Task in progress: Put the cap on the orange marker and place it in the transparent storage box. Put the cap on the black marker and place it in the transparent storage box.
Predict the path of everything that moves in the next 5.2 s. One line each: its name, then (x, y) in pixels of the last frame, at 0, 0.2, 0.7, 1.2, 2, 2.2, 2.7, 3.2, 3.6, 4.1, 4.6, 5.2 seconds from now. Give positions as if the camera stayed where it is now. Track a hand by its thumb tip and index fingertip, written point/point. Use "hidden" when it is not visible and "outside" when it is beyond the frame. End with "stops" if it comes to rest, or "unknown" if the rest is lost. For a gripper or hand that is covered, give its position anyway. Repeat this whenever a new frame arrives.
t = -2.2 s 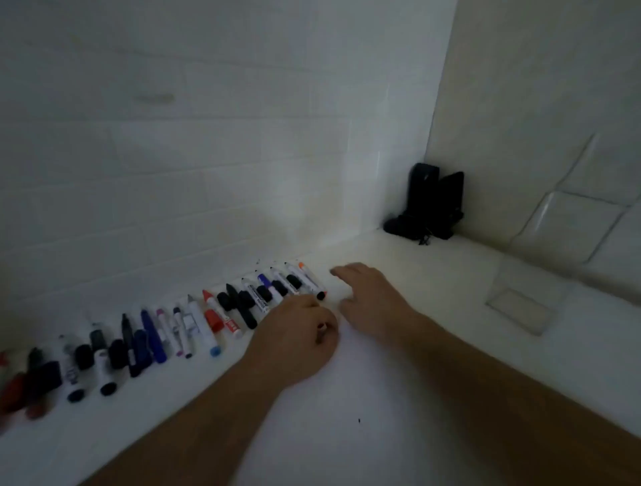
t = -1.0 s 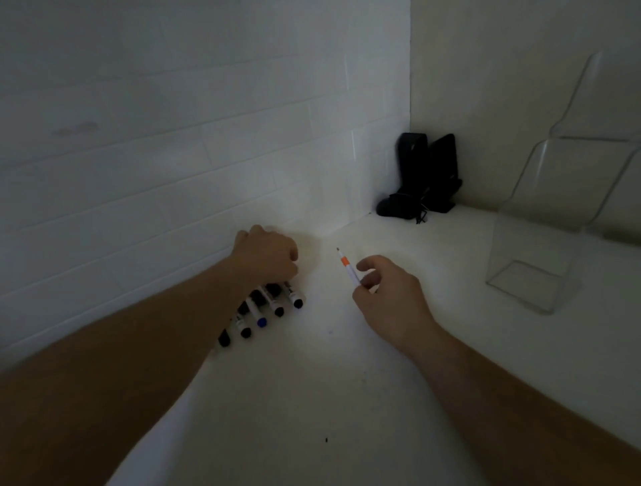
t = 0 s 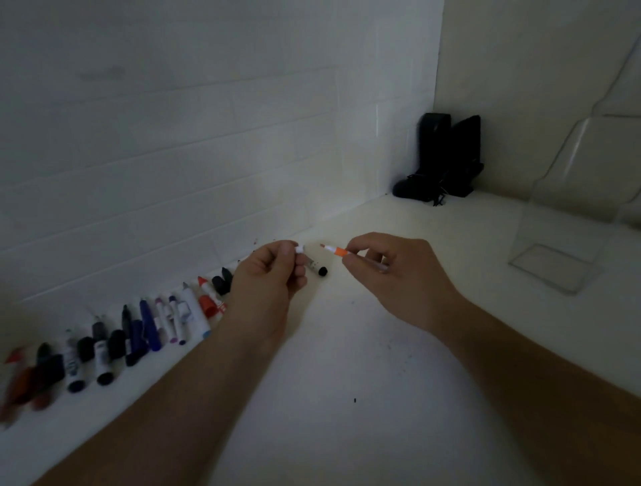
thin white marker with orange band: (356, 258) (356, 262) (358, 272) (358, 276) (448, 250) (472, 243) (533, 224) (498, 238) stops
small white marker cap: (298, 248) (304, 251) (328, 269) (337, 276) hidden hidden hidden hidden (479, 209) stops
white-barrelled black marker: (312, 265) (312, 265) (312, 265) (312, 265) (312, 265) (312, 265) (312, 265) (312, 265) (319, 262) (327, 259) (368, 245) (359, 239)
transparent storage box: (583, 185) (583, 185) (583, 185) (583, 185) (583, 185) (610, 175) (553, 175) (526, 172) stops
left hand: (289, 248)/(304, 252) (293, 250)/(306, 253) (319, 270)/(327, 269) (331, 273)/(334, 274) (359, 301)/(364, 279) (357, 299)/(364, 278) (355, 301)/(365, 280) (355, 302)/(365, 282) (298, 286)/(317, 281) (254, 279)/(271, 262) (297, 247)/(300, 232) (298, 259)/(302, 235)
right hand: (348, 253)/(349, 258) (347, 257)/(347, 260) (347, 267)/(356, 281) (342, 273)/(342, 279) (571, 159)/(575, 141) (556, 176)/(532, 156) (519, 191)/(509, 183) (480, 212)/(475, 160) (361, 274)/(346, 243) (336, 257)/(343, 260) (370, 247)/(379, 249) (365, 242)/(360, 245)

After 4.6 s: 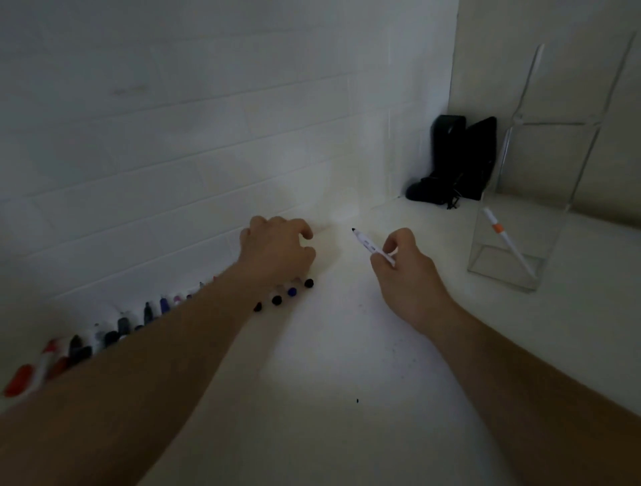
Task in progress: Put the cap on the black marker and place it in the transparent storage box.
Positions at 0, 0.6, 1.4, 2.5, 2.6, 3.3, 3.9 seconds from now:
white-barrelled black marker: (376, 250) (366, 243) (340, 282) (412, 192) (466, 153) (497, 206) (515, 239)
black marker cap: (300, 258) (303, 252) (309, 280) (415, 163) (486, 105) (494, 200) (498, 213)
left hand: (307, 250)/(310, 235) (306, 262)/(311, 239) (308, 288)/(314, 269) (335, 301)/(333, 276) (340, 310)/(345, 279) (344, 322)/(357, 290) (273, 285)/(283, 277)
right hand: (378, 251)/(386, 253) (373, 246)/(367, 249) (329, 279)/(347, 293) (410, 182)/(410, 172) (476, 130)/(482, 115) (496, 204)/(492, 180) (304, 281)/(294, 268)

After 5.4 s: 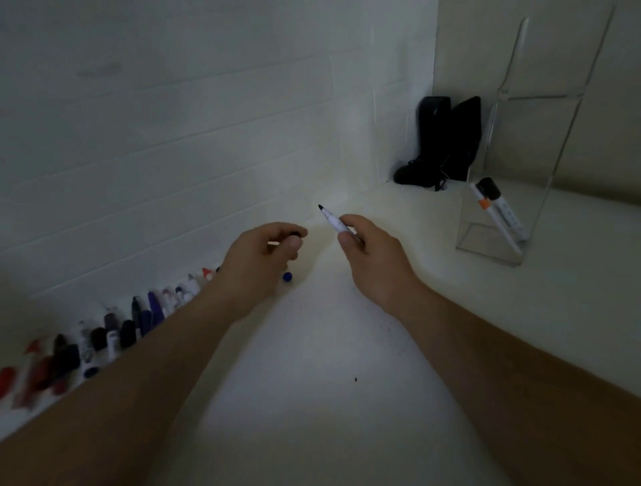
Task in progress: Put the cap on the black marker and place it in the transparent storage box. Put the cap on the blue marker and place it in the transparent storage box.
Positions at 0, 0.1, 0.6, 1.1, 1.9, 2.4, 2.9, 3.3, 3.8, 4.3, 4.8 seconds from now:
white-barrelled black marker: (342, 227) (337, 230) (315, 252) (317, 259) (319, 270) (391, 201) (487, 111) (493, 142) (499, 174) (504, 200) (504, 200)
black marker cap: (294, 236) (284, 244) (270, 258) (282, 263) (290, 271) (305, 260) (509, 48) (493, 154) (488, 160) stops
white marker with blue label: (286, 276) (286, 276) (286, 276) (286, 276) (286, 276) (286, 276) (286, 276) (286, 276) (286, 276) (286, 276) (312, 259)
left hand: (294, 236)/(305, 234) (288, 248)/(293, 239) (277, 265)/(279, 248) (289, 268)/(293, 250) (289, 271)/(293, 269) (300, 262)/(286, 246) (330, 299)/(337, 285) (336, 309)/(342, 297) (335, 312)/(342, 299) (300, 317)/(302, 332) (305, 313)/(290, 329)
right hand: (345, 230)/(336, 226) (343, 233)/(334, 226) (310, 250)/(317, 250) (306, 256)/(316, 262) (305, 265)/(327, 271) (314, 261)/(306, 251) (491, 78)/(499, 45) (492, 163)/(482, 145) (492, 193)/(489, 137) (307, 272)/(296, 244) (326, 255)/(337, 256)

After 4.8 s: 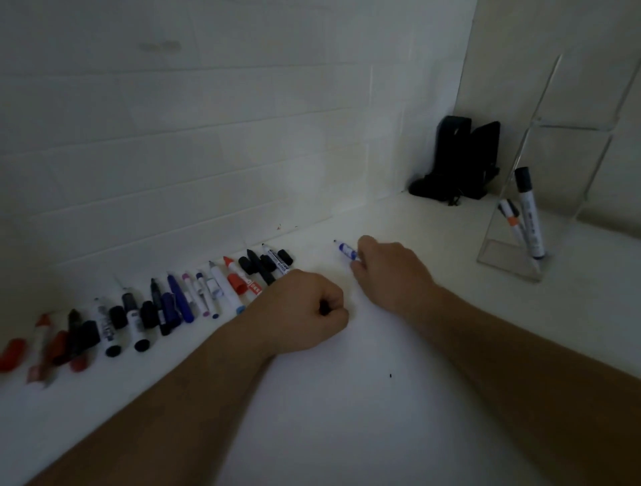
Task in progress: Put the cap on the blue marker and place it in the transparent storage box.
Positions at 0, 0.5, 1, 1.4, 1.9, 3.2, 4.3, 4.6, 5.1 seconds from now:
white marker with blue label: (354, 256) (378, 240) (388, 236) (371, 235) (357, 247) (385, 261) (402, 289) (408, 259) (551, 196)
dark marker cap: (285, 258) (289, 250) (294, 242) (297, 235) (304, 244) hidden (365, 267) (383, 240) (551, 160)
left hand: (339, 308)/(323, 322) (298, 243)/(297, 232) (313, 217)/(324, 222) (300, 242)/(307, 221) (306, 250)/(314, 232) (359, 259)/(363, 260) (369, 276)/(376, 270) (359, 261)/(350, 245) (368, 275)/(373, 259)
right hand: (354, 254)/(364, 256) (369, 246)/(366, 228) (375, 240)/(369, 226) (365, 237)/(357, 235) (349, 247)/(345, 243) (384, 222)/(384, 219) (404, 267)/(391, 245) (390, 252)/(362, 210) (552, 170)/(547, 151)

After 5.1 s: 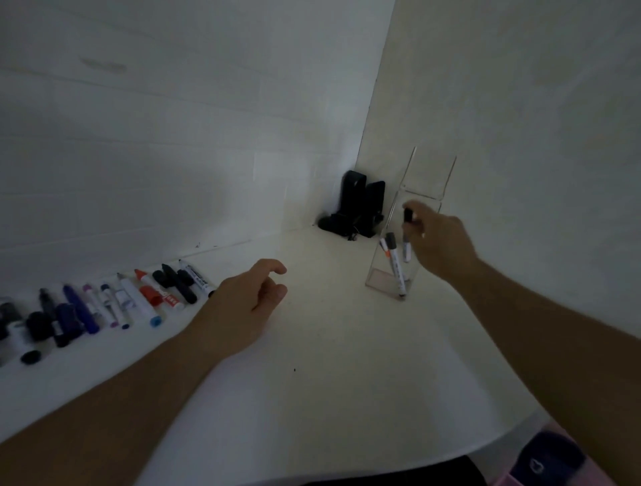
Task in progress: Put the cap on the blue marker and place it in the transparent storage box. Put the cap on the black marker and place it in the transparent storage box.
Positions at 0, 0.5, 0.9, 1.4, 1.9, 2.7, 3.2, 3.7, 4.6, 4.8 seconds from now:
white marker with blue label: (407, 238) (387, 243) (373, 247) (356, 251) stops
dark marker cap: (408, 214) (390, 240) (373, 238) (352, 236) stops
white-barrelled black marker: (197, 278) (197, 278) (206, 276) (216, 274) (266, 277) (273, 257) (268, 256) (257, 265) (255, 278) (255, 283)
black marker cap: (185, 277) (185, 277) (185, 277) (185, 277) (202, 269) (226, 258) (204, 254) (204, 255) (224, 272) (227, 277)
left hand: (282, 286)/(287, 274) (283, 289)/(288, 281) (249, 284)/(253, 285) (148, 267)/(176, 244) (195, 268)/(190, 282) (222, 260)/(231, 250) (202, 261)/(210, 235) (194, 260)/(212, 246) (221, 272)/(226, 275) (222, 277)/(227, 281)
right hand: (408, 221)/(406, 208) (379, 247)/(391, 215) (313, 259)/(309, 231) (208, 279)/(224, 288) (268, 284)/(281, 290) (278, 263)/(276, 249) (275, 264)/(264, 252) (260, 265)/(251, 261) (252, 276)/(247, 275) (250, 278)/(248, 285)

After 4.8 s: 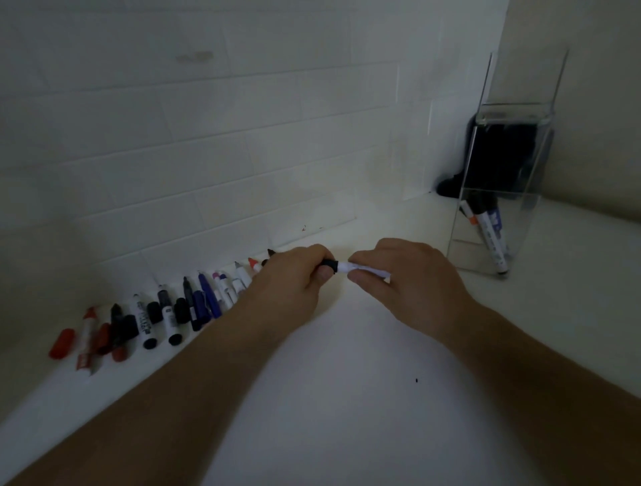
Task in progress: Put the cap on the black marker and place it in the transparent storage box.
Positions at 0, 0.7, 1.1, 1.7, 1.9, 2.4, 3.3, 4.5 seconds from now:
white-barrelled black marker: (361, 270) (405, 225) (511, 181) (505, 223) (503, 235) stops
black marker cap: (329, 265) (371, 211) (508, 130) (505, 183) (504, 199) stops
all-black marker: (288, 268) (288, 268) (288, 268) (288, 268) (288, 268) (316, 260) (361, 252) (359, 252)
slim black marker cap: (265, 268) (265, 268) (265, 268) (265, 268) hidden hidden (295, 257) (305, 244)
left hand: (325, 264)/(331, 268) (334, 256)/(329, 231) (368, 289)/(382, 265) (356, 299)/(366, 299) (273, 246)/(289, 243) (260, 257)/(268, 244) (296, 260)/(302, 236) (304, 249)/(304, 230)
right hand: (354, 266)/(353, 272) (385, 221)/(375, 210) (510, 145)/(514, 110) (466, 193)/(457, 169) (346, 257)/(332, 244) (320, 268)/(334, 266) (348, 256)/(351, 248) (353, 252)/(347, 251)

